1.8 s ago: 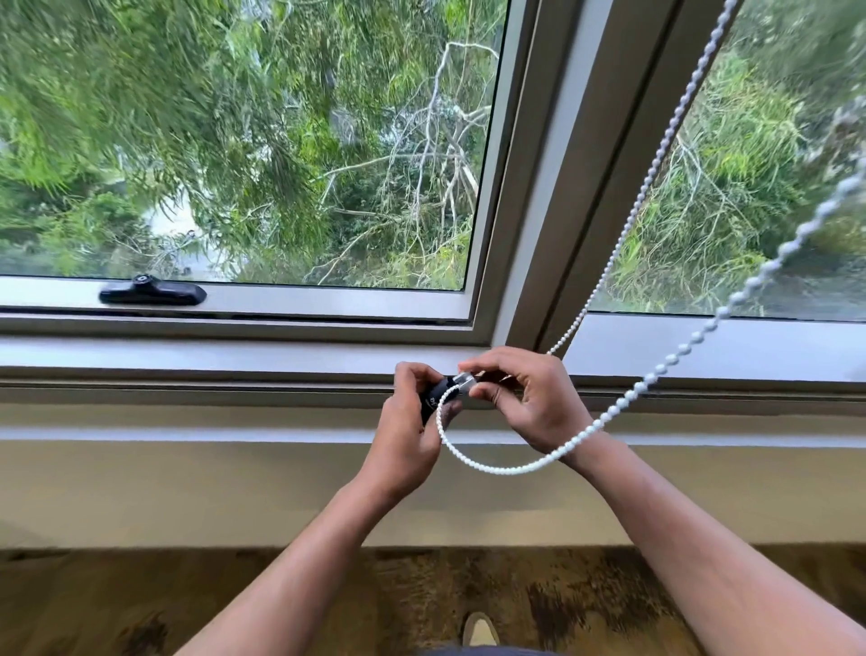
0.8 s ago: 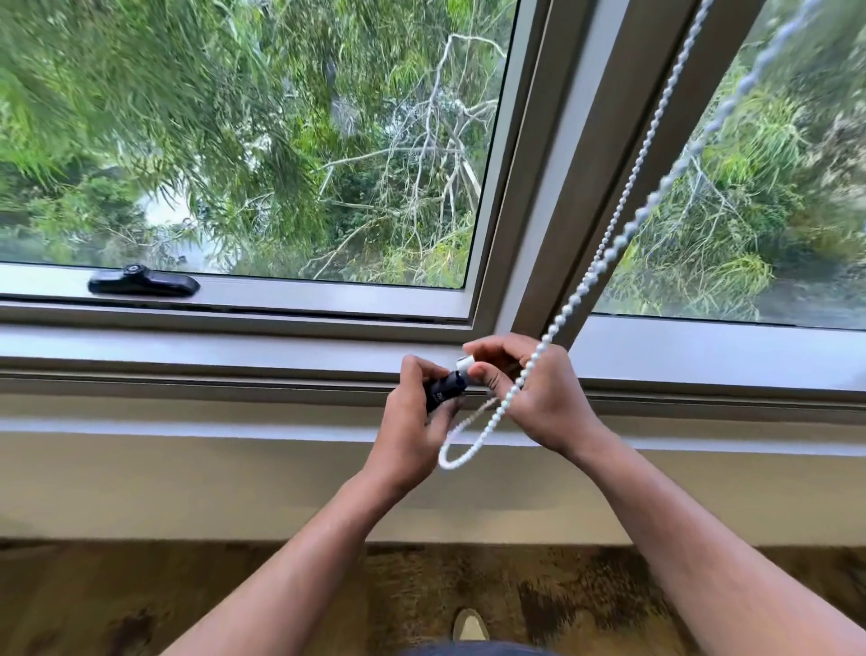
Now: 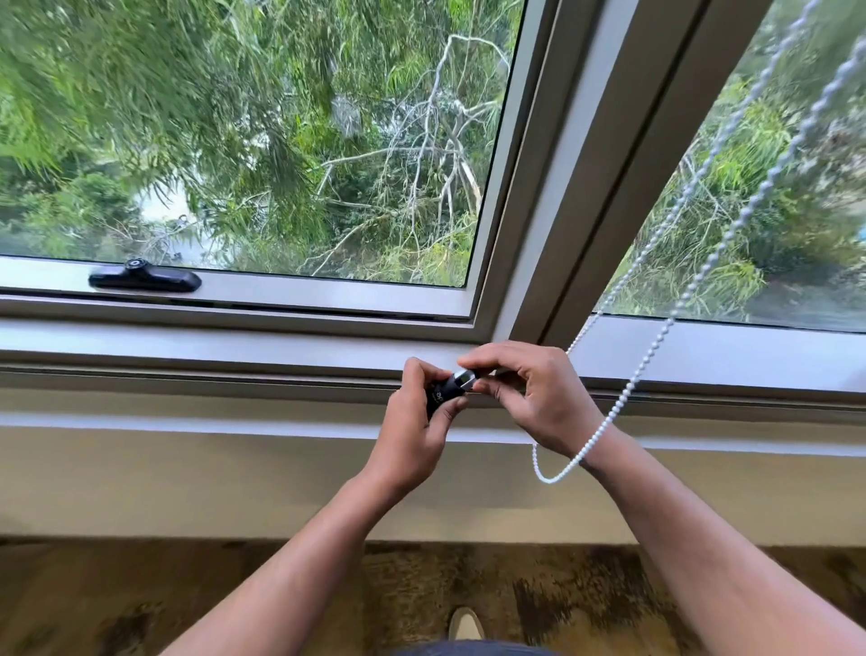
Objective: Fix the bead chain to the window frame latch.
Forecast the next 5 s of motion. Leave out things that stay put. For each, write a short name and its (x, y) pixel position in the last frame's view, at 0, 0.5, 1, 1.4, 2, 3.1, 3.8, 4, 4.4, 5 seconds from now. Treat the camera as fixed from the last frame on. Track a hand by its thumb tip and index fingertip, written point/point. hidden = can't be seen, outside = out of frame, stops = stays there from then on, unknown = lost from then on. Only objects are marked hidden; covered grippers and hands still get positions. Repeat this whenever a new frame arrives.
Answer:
white bead chain: (670, 322) (662, 321) (599, 301) (567, 289) (512, 291) (514, 291) (576, 290) (578, 281) (549, 304) (493, 305)
black chain weight body: (444, 391) (456, 400) (444, 423) (449, 442) (515, 460) (512, 452) (526, 452) (523, 453) (504, 480) (519, 468)
silver chain weight clip: (464, 377) (476, 391) (506, 381) (535, 412) (560, 442) (541, 439) (563, 437) (561, 439) (557, 442) (551, 448)
left hand: (459, 397)/(442, 385) (473, 407)/(460, 391) (458, 427)/(454, 406) (467, 460)/(463, 421) (547, 452)/(526, 444) (539, 423)/(519, 449) (533, 420)/(535, 420) (518, 420)/(522, 425) (512, 498)/(513, 472) (516, 436)/(513, 451)
right hand: (485, 380)/(467, 357) (502, 392)/(477, 368) (521, 382)/(504, 364) (540, 406)/(517, 395) (567, 436)/(545, 424) (546, 449)/(532, 418) (566, 427)/(542, 423) (550, 439)/(532, 437) (551, 455)/(532, 454) (539, 450)/(518, 421)

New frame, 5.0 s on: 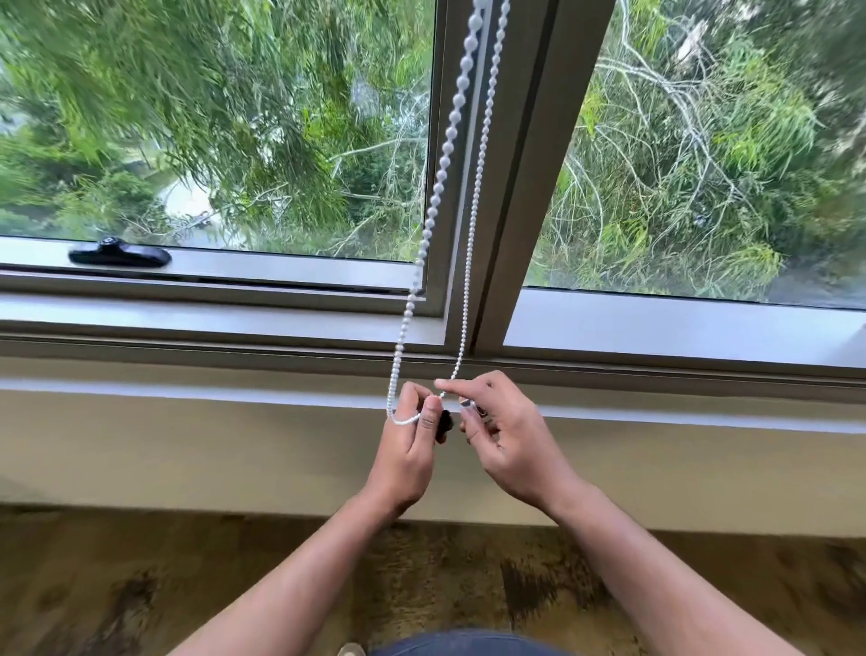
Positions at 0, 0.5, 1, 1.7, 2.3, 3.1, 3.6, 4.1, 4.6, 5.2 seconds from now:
white bead chain: (419, 271) (366, 278) (344, 275) (343, 279) (331, 287) (334, 298) (335, 299) (293, 304) (346, 300) (527, 283)
black chain weight body: (442, 425) (432, 416) (428, 413) (426, 404) (430, 404) (432, 418) (434, 417) (435, 411) (441, 407) (441, 407)
silver chain weight clip: (472, 406) (459, 405) (462, 399) (449, 379) (440, 387) (444, 406) (456, 398) (455, 392) (463, 390) (448, 389)
left hand: (439, 394)/(440, 410) (424, 389)/(430, 402) (419, 385)/(425, 398) (417, 374)/(421, 389) (421, 379)/(425, 392) (426, 383)/(433, 405) (447, 422)/(439, 404) (448, 406)/(446, 395) (453, 410)/(443, 394) (456, 415)/(447, 376)
right hand: (463, 409)/(440, 380) (450, 399)/(443, 396) (452, 397)/(442, 388) (448, 392)/(447, 363) (444, 400)/(437, 368) (458, 412)/(442, 393) (461, 409)/(455, 381) (459, 403)/(456, 373) (462, 397)/(462, 381) (457, 408)/(461, 376)

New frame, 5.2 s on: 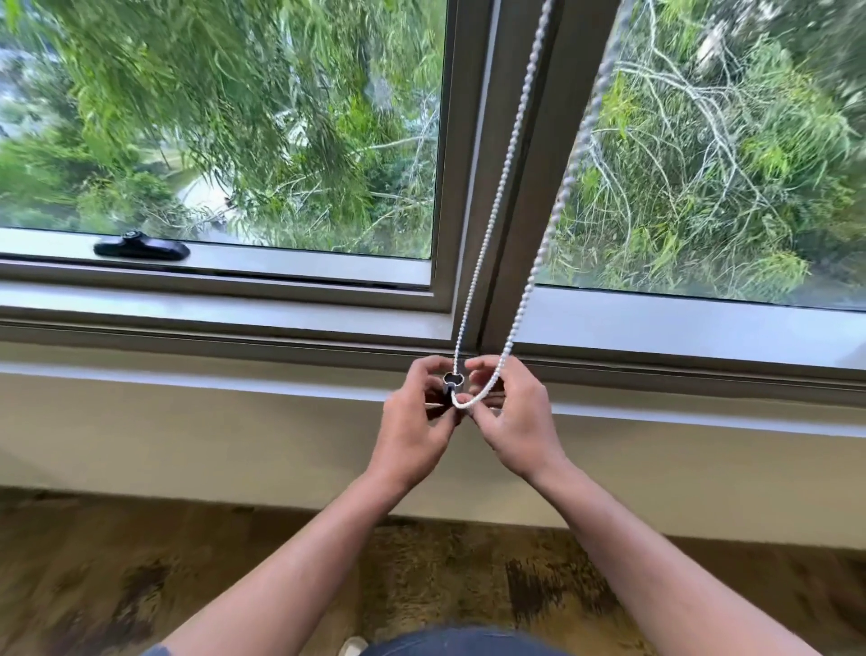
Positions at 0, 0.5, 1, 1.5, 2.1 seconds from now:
white bead chain: (533, 277) (470, 251) (473, 253) (469, 247) (475, 225)
black chain weight body: (447, 398) (448, 408) (459, 410) (465, 404) (455, 423)
silver chain weight clip: (453, 380) (455, 395) (461, 392) (465, 389) (459, 403)
left hand: (461, 406)/(453, 368) (457, 418)/(458, 376) (453, 387)/(461, 382) (460, 383)/(464, 383) (454, 385)/(457, 383)
right hand: (463, 399)/(467, 368) (458, 412)/(455, 396) (460, 407)/(457, 393) (468, 381)/(463, 389) (468, 389)/(463, 397)

